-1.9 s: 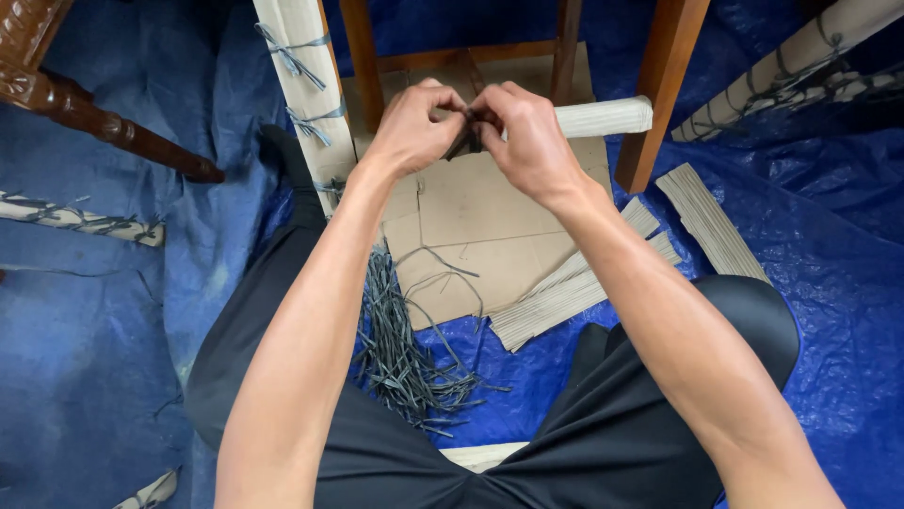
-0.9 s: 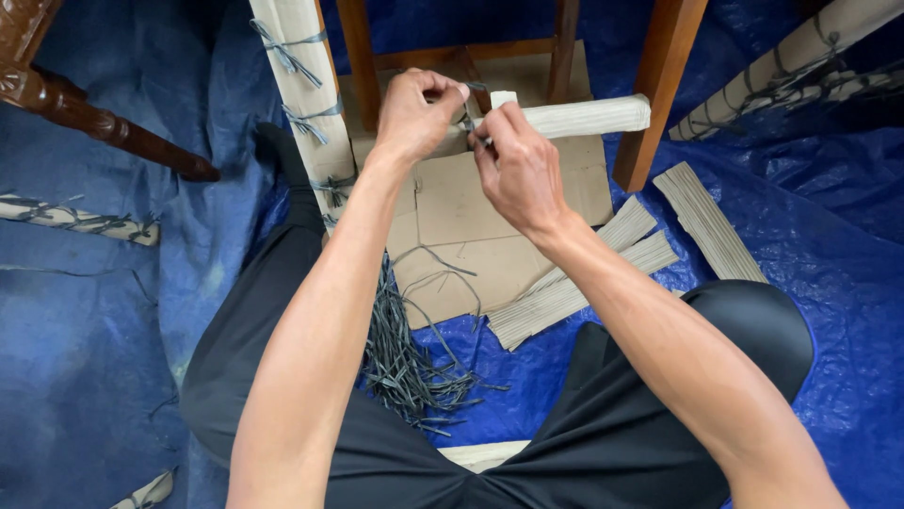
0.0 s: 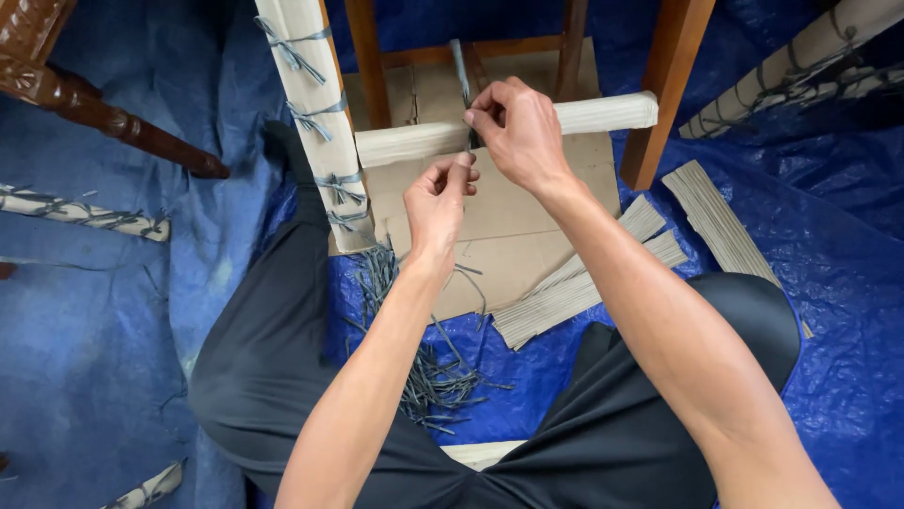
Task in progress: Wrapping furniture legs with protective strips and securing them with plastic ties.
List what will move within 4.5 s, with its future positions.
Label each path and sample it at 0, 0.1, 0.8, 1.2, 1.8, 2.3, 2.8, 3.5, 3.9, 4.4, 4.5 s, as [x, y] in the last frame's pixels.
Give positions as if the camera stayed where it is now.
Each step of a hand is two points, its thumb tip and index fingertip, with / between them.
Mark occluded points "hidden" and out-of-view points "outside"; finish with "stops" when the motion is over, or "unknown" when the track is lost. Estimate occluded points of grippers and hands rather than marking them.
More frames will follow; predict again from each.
left hand: [467, 159]/[476, 166] [465, 156]/[470, 164] [457, 129]/[452, 138] [462, 88]/[450, 95] [436, 80]/[445, 75] [474, 127]/[458, 89] [466, 124]/[451, 87] [464, 113]/[470, 104] [469, 118]/[464, 112] [464, 119]/[453, 112] [459, 119]/[451, 112]
right hand: [469, 113]/[480, 113] [471, 111]/[482, 112] [469, 110]/[469, 104] [463, 112]/[472, 111] [470, 107]/[480, 112] [471, 113]/[484, 120] [478, 123]/[484, 114] [480, 114]/[490, 107] stops

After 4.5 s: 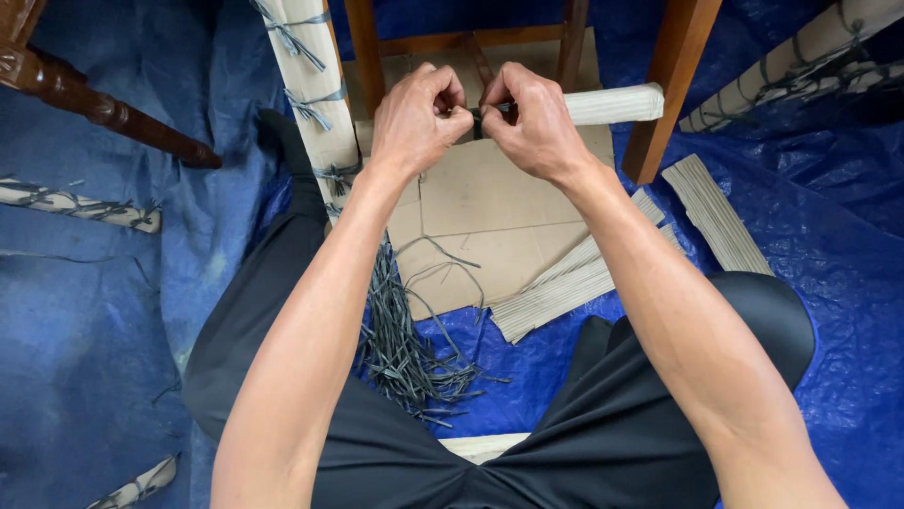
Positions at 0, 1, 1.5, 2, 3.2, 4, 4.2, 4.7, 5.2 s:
gray-blue plastic tie: hidden hidden hidden hidden [440, 248] [454, 158] [454, 152] [448, 131] [445, 94]
left hand: [460, 114]/[451, 108] [455, 104]/[444, 99] [449, 298]/[440, 275] [428, 323]/[408, 307] [428, 251]/[437, 243] [462, 118]/[437, 113] [457, 132]/[433, 118] [452, 101]/[443, 108] [450, 92]/[439, 96]
right hand: [488, 112]/[497, 105] [495, 115]/[503, 106] [491, 162]/[499, 156] [473, 216]/[482, 206] [447, 221]/[463, 233] [473, 165]/[469, 171] [459, 145]/[456, 148] [452, 146]/[447, 144] [463, 108]/[453, 137]

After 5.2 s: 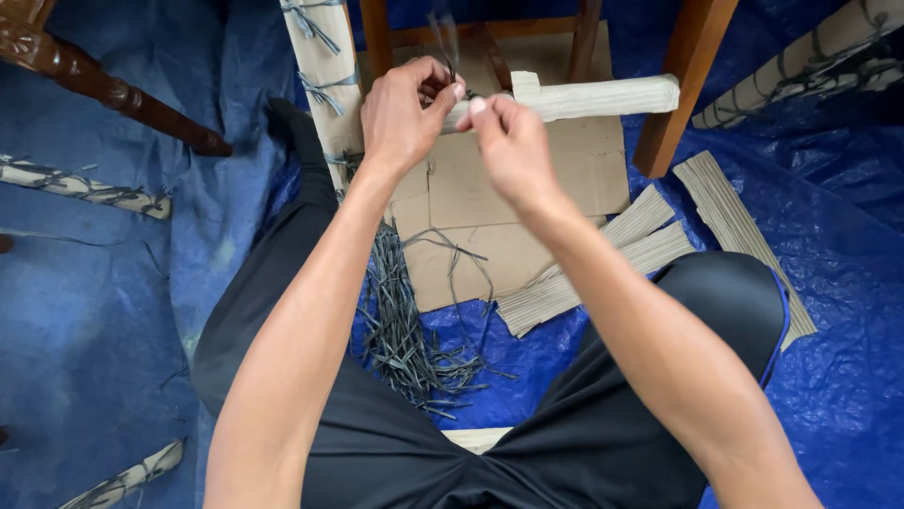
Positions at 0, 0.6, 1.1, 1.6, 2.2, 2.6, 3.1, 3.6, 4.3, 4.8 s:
gray-blue plastic tie: [456, 88] [459, 105] [461, 118] [457, 119] [452, 106] [454, 93] [457, 94] [460, 92] [457, 106] [462, 110]
left hand: [462, 85]/[450, 89] [455, 99]/[452, 95] [454, 85]/[438, 90] [449, 83]/[435, 87] [445, 64]/[436, 72] [454, 74]/[446, 78] [461, 81]/[453, 74] [455, 70]/[455, 62] [450, 98]/[451, 86] [461, 98]/[462, 90]
right hand: [474, 102]/[463, 132] [465, 21]/[458, 51] [463, 161]/[467, 164] [457, 147]/[450, 167] [473, 122]/[474, 121] [457, 79]/[465, 94] [460, 85]/[468, 94] [457, 89]/[462, 93] [453, 82]/[455, 87] [467, 36]/[470, 44]

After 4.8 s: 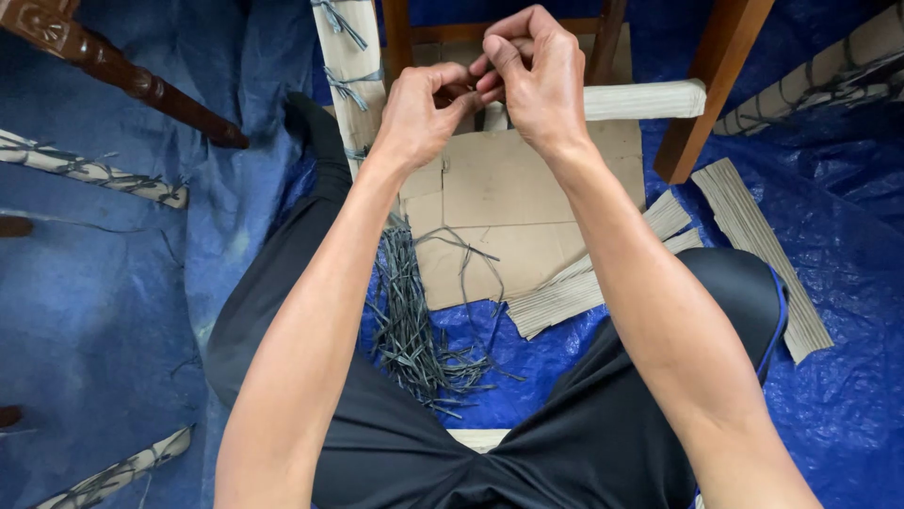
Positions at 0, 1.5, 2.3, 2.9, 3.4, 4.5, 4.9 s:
left hand: [478, 95]/[479, 87] [482, 87]/[470, 84] [470, 75]/[463, 69] [481, 69]/[464, 56] [470, 49]/[443, 41] [479, 136]/[483, 144] [467, 136]/[466, 141]
right hand: [488, 32]/[490, 41] [477, 93]/[478, 93] [488, 100]/[490, 88] [495, 101]/[489, 88] [483, 117]/[492, 114] [481, 83]/[490, 82] [478, 75]/[487, 78]

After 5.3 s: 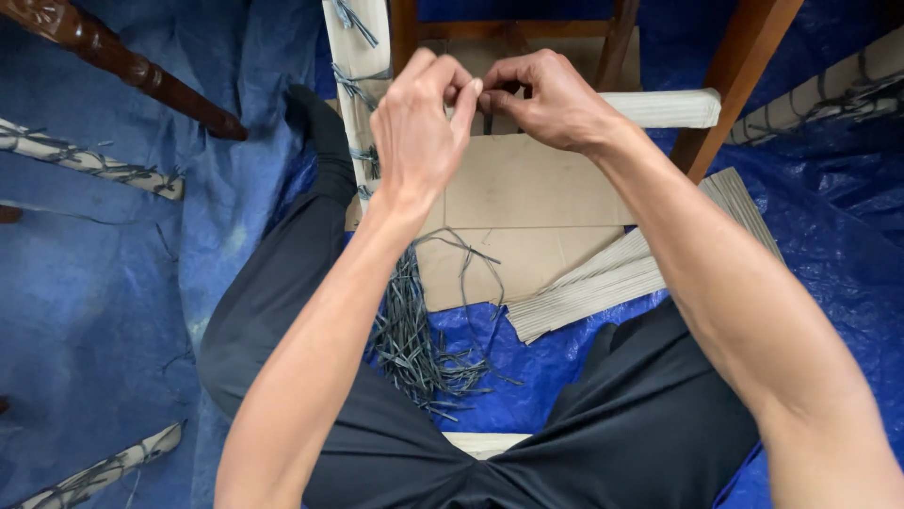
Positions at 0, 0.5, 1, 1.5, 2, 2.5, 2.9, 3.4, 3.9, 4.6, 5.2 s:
left hand: [475, 81]/[460, 93] [485, 107]/[470, 90] [461, 89]/[467, 74] [480, 110]/[468, 78] [479, 110]/[466, 68] [477, 94]/[486, 82] [481, 104]/[485, 92] [485, 105]/[478, 95] [482, 99]/[484, 85] [383, 292]/[369, 311] [449, 243]/[449, 254]
right hand: [482, 102]/[480, 98] [485, 94]/[492, 98] [484, 95]/[499, 109] [493, 104]/[501, 109] [497, 108]/[496, 89] [505, 116]/[506, 96] [514, 113]/[508, 98] [513, 116]/[513, 105] [520, 115]/[523, 83] [493, 222]/[502, 217] [444, 255]/[438, 228]

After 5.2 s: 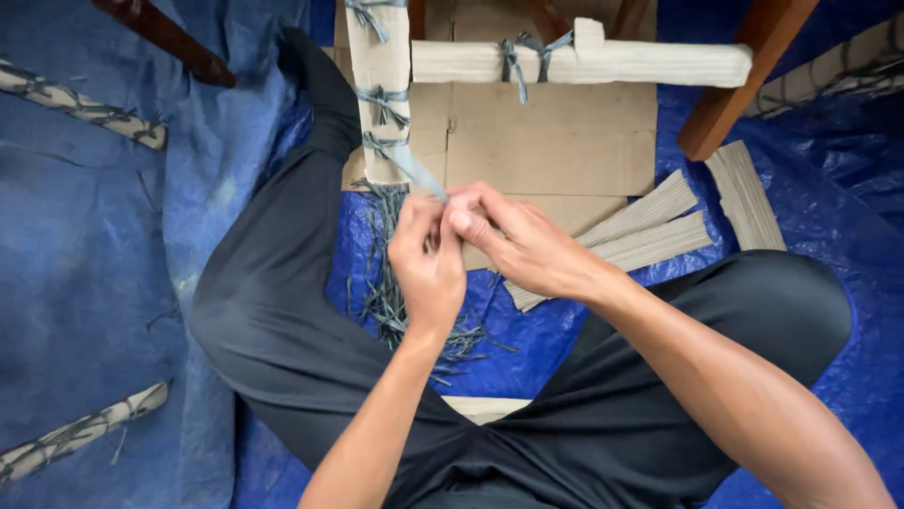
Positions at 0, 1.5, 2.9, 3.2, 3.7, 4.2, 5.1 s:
gray-blue plastic tie: [435, 191] [457, 82] [447, 64] [441, 68] [454, 70] stops
left hand: [456, 207]/[455, 219] [445, 123]/[441, 129] [438, 65]/[435, 81] [438, 78]/[431, 89] [477, 140]/[475, 131] [477, 164]/[476, 160] [437, 85]/[431, 85]
right hand: [454, 219]/[447, 190] [477, 126]/[473, 132] [469, 70]/[471, 47] [451, 70]/[450, 58] [461, 16]/[470, 9] [449, 23]/[452, 32] [449, 51]/[450, 67]

